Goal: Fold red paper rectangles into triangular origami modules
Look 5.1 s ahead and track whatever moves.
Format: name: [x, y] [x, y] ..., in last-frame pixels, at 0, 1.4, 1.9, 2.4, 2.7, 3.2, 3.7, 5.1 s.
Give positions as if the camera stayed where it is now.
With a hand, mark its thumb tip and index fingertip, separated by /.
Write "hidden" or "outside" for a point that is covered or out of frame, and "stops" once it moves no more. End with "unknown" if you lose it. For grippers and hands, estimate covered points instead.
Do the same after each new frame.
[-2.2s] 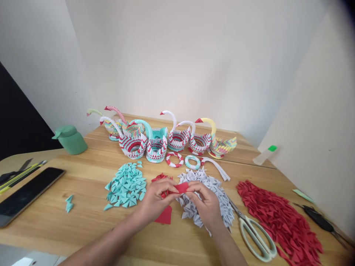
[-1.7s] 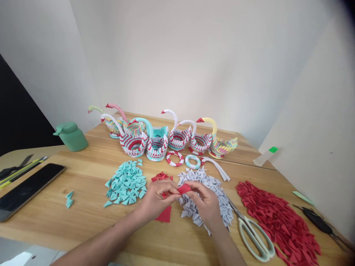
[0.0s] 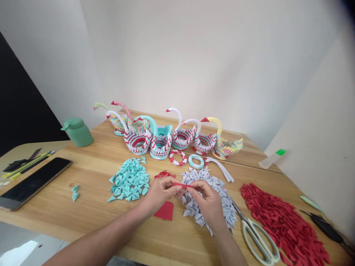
left hand: [185, 187]/[182, 188] [182, 181]/[179, 184] [183, 185]/[182, 184] [178, 177]/[177, 183] [182, 183]/[179, 180] [182, 181]/[178, 185] [182, 183]/[179, 185] [183, 183]/[179, 188]
right hand: [189, 187]/[189, 189] [221, 243]/[216, 239] [190, 187]/[187, 190] [188, 182]/[185, 185] [187, 183]/[185, 186] [186, 183]/[184, 187] [186, 183]/[184, 188] [186, 183]/[186, 191]

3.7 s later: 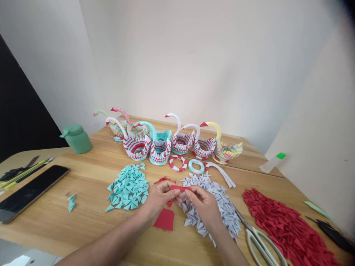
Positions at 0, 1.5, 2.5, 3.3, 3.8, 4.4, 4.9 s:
left hand: [182, 190]/[179, 192] [183, 190]/[179, 196] [181, 187]/[177, 192] [182, 188]/[179, 191] [182, 189]/[177, 193] [184, 193]/[178, 200] [185, 195]/[181, 201]
right hand: [186, 190]/[184, 196] [187, 190]/[187, 198] [208, 243]/[199, 241] [185, 187]/[183, 192] [182, 190]/[179, 185] [182, 187]/[181, 189] [182, 187]/[185, 194]

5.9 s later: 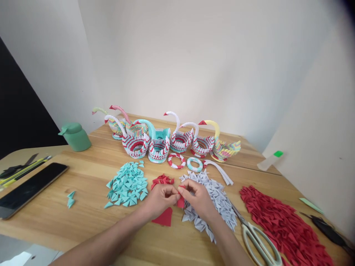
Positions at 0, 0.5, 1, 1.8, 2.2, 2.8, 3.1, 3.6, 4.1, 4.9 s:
small folded red paper: [181, 197] [175, 182] [175, 182] [176, 186] [177, 185] [180, 186] [179, 186] [178, 191] [180, 191] [178, 184]
left hand: [180, 196]/[175, 202] [175, 181]/[172, 190] [173, 180]/[170, 189] [175, 182]/[172, 190] [177, 189]/[174, 199] [177, 190]/[177, 200] [180, 189]/[178, 195] [176, 192]/[174, 198] [177, 192]/[175, 200] [177, 184]/[175, 185]
right hand: [180, 187]/[182, 194] [182, 183]/[178, 191] [177, 190]/[180, 197] [184, 187]/[176, 190] [182, 186]/[179, 188] [181, 185]/[177, 182] [180, 186]/[179, 185] [180, 187]/[179, 191] [181, 184]/[182, 192] [184, 185]/[180, 180]

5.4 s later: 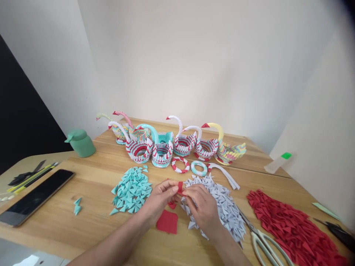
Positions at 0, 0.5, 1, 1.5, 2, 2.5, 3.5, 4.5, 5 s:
small folded red paper: [180, 188] [179, 188] [180, 189] [178, 189] [181, 193] [178, 195] [178, 196] [179, 197] [179, 198]
left hand: [179, 188]/[180, 188] [179, 188]/[177, 197] [180, 192]/[179, 204] [184, 194]/[180, 200] [182, 191]/[177, 195] [182, 191]/[178, 197] [180, 189]/[178, 194] [182, 193]/[180, 199] [181, 193]/[180, 200]
right hand: [187, 195]/[180, 194] [188, 193]/[181, 193] [186, 190]/[188, 195] [184, 190]/[185, 186] [184, 192]/[183, 197] [186, 191]/[182, 193] [188, 190]/[182, 190] [182, 193]/[180, 195] [182, 194]/[179, 194]

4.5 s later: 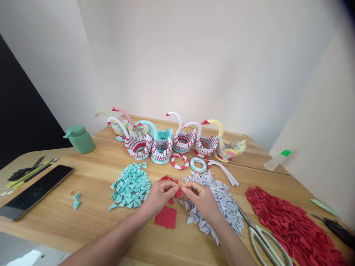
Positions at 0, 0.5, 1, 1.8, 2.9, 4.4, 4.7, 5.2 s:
small folded red paper: [179, 192] [179, 193] [179, 194] [182, 183] [182, 191] [180, 182] [182, 186] [180, 190]
left hand: [181, 188]/[180, 194] [180, 188]/[180, 195] [178, 191]/[179, 198] [181, 185]/[178, 189] [184, 192]/[183, 200] [181, 185]/[176, 192] [178, 181]/[181, 191] [180, 186]/[179, 193]
right hand: [182, 188]/[180, 190] [182, 189]/[179, 190] [183, 191]/[182, 196] [185, 185]/[185, 190] [182, 187]/[186, 194] [185, 186]/[184, 187] [190, 188]/[183, 188] [188, 188]/[181, 189]

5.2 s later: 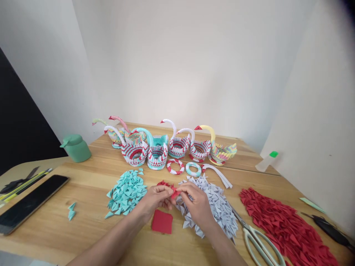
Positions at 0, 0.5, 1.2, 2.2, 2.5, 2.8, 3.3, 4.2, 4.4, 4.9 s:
left hand: [174, 189]/[174, 196] [177, 190]/[174, 194] [174, 189]/[173, 195] [173, 188]/[171, 196] [174, 188]/[171, 197] [174, 191]/[170, 198] [174, 194]/[177, 197] [177, 193]/[174, 204] stops
right hand: [183, 191]/[176, 192] [179, 189]/[178, 185] [178, 190]/[176, 193] [180, 194]/[176, 195] [180, 195]/[175, 196] [178, 197]/[175, 199] [177, 192]/[179, 194] [178, 191]/[177, 192] [179, 190]/[180, 196] [179, 191]/[179, 196]

